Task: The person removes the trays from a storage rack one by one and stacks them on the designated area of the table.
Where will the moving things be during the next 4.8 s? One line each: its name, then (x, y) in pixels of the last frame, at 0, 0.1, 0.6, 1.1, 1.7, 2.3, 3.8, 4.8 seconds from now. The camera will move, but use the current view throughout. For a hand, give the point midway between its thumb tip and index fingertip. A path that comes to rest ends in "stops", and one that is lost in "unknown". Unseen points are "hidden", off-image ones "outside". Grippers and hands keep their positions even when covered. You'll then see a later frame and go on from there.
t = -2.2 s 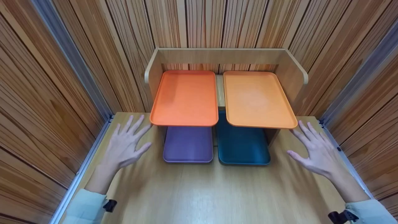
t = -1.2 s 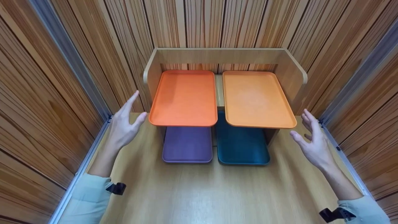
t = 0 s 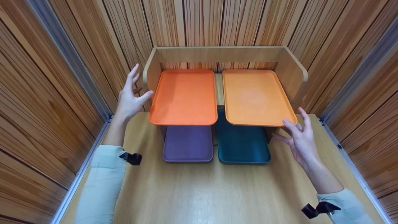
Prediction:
light orange tray: (256, 97) (256, 97) (256, 97) (257, 97) (258, 98) (261, 103) (272, 111) (280, 121)
right hand: (297, 113) (296, 113) (292, 114) (289, 114) (293, 115) (298, 121) (324, 120) (332, 120)

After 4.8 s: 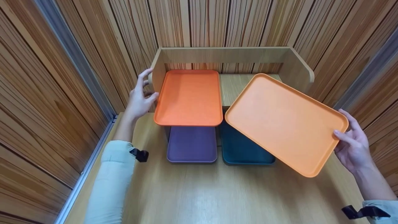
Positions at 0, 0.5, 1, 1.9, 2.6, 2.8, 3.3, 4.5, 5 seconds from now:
light orange tray: (285, 123) (278, 136) (270, 145) (256, 153) (238, 163) (235, 167) (227, 183) (225, 193) (224, 195)
right hand: (339, 121) (331, 130) (320, 136) (303, 141) (281, 144) (276, 147) (264, 160) (257, 169) (257, 174)

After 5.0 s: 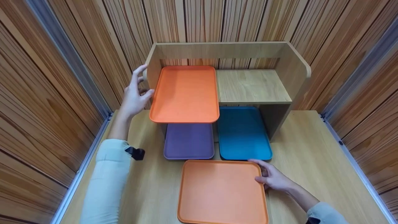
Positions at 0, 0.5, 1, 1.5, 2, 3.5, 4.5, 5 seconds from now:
right hand: (254, 170) (253, 172) (255, 174) (256, 165) (256, 147) (231, 115) (214, 112) (218, 111)

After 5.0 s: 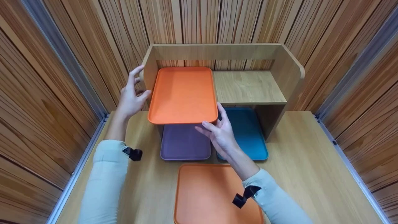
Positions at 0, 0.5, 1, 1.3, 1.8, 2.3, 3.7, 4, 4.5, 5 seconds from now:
red-orange tray: (184, 95) (192, 95) (201, 97) (208, 98) (212, 100) (218, 100) (226, 116) (226, 118) (224, 128) (222, 138)
right hand: (214, 112) (227, 112) (238, 111) (245, 111) (254, 112) (263, 111) (276, 108) (276, 109) (274, 116) (271, 121)

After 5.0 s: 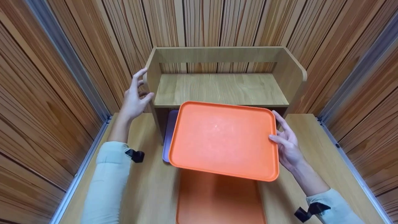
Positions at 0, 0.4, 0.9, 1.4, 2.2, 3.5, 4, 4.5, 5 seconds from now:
red-orange tray: (225, 140) (224, 146) (223, 158) (224, 167) (224, 179) (223, 192) (223, 193) (222, 195) (221, 196)
right hand: (273, 124) (272, 129) (268, 138) (266, 147) (263, 160) (258, 170) (258, 171) (257, 174) (256, 178)

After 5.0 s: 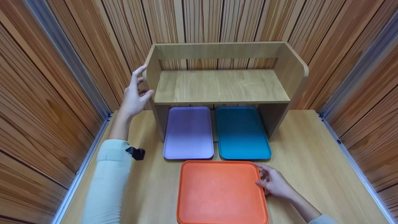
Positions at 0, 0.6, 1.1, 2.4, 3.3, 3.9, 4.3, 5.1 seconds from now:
right hand: (257, 174) (258, 175) (265, 160) (271, 143) (269, 144) (264, 147) (266, 149) (269, 146)

